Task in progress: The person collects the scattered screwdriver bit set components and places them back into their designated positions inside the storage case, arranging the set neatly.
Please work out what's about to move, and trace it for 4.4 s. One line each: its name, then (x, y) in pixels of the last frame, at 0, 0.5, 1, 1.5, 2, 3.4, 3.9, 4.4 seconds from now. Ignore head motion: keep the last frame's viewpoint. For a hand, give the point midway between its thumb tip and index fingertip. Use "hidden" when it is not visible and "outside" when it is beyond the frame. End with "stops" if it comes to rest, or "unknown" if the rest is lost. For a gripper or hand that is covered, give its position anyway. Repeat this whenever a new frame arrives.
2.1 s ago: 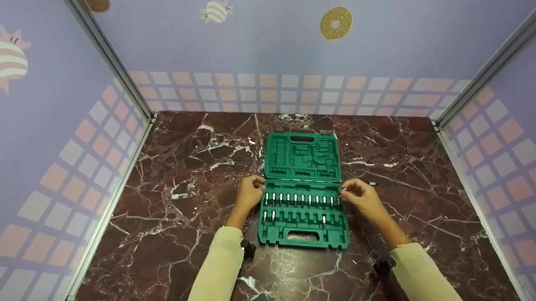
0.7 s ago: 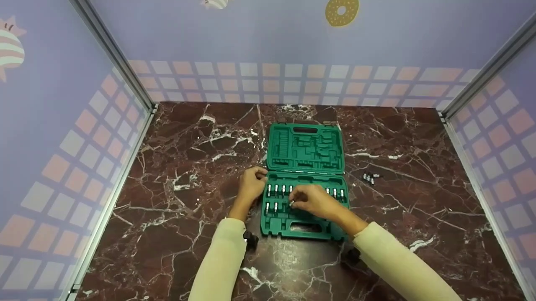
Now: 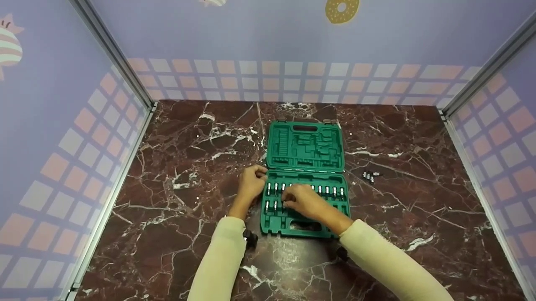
right hand: (279, 199) (279, 198) (279, 198) (278, 200) (278, 198) (295, 186) (326, 173) (360, 165)

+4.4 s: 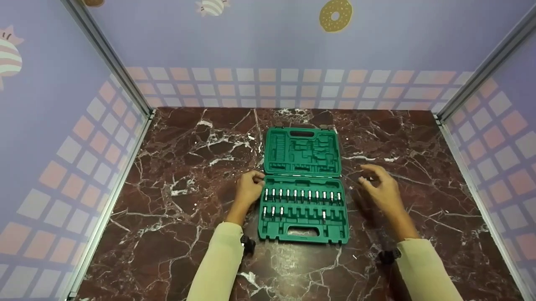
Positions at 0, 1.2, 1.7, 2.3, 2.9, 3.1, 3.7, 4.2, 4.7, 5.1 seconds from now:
silver and black screwdriver bit socket: (372, 178) (372, 178) (373, 177) (376, 178) (373, 177) (370, 177) (353, 182) (333, 189) (313, 197) (302, 203)
right hand: (356, 169) (369, 173) (368, 175) (373, 173) (370, 172) (367, 172) (348, 178) (329, 185) (309, 193) (298, 199)

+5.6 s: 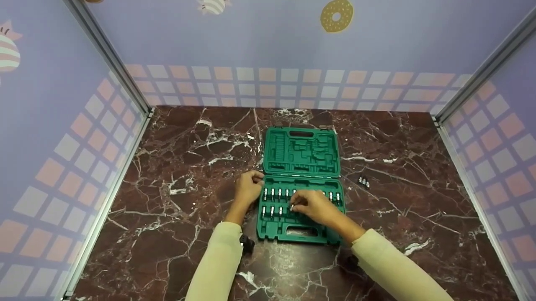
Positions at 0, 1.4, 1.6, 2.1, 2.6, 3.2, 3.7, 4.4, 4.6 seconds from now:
right hand: (288, 204) (283, 205) (283, 205) (283, 203) (284, 203) (296, 194) (321, 182) (356, 174) (360, 174)

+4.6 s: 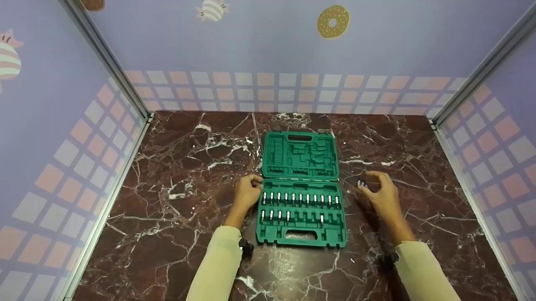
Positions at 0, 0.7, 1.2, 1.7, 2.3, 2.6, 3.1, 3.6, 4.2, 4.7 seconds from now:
right hand: (359, 177) (361, 181) (361, 183) (364, 183) (366, 182) (367, 182) (368, 182) (370, 182) (366, 179) (352, 180)

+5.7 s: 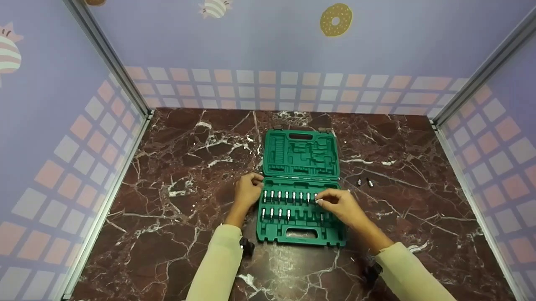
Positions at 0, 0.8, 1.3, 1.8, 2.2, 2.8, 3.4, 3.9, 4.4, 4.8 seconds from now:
silver and black screwdriver bit socket: (318, 201) (300, 211) (298, 214) stops
right hand: (314, 196) (294, 210) (293, 210) (291, 209) (291, 207) (291, 206) (291, 206) (302, 199) (325, 183) (344, 180)

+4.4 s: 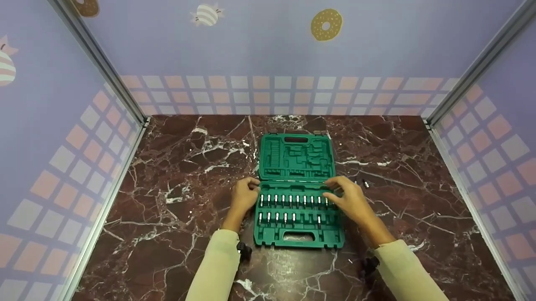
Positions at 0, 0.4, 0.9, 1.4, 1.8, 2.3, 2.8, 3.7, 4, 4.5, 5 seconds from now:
silver and black screwdriver bit socket: (366, 184) (366, 184) (366, 184) (366, 184) (366, 184) (366, 183) (367, 185) (356, 184) (348, 184) (335, 189) (319, 199)
right hand: (321, 186) (340, 182) (359, 180) (361, 178) (361, 180) (363, 180) (364, 181) (351, 179) (344, 180) (329, 185) (315, 195)

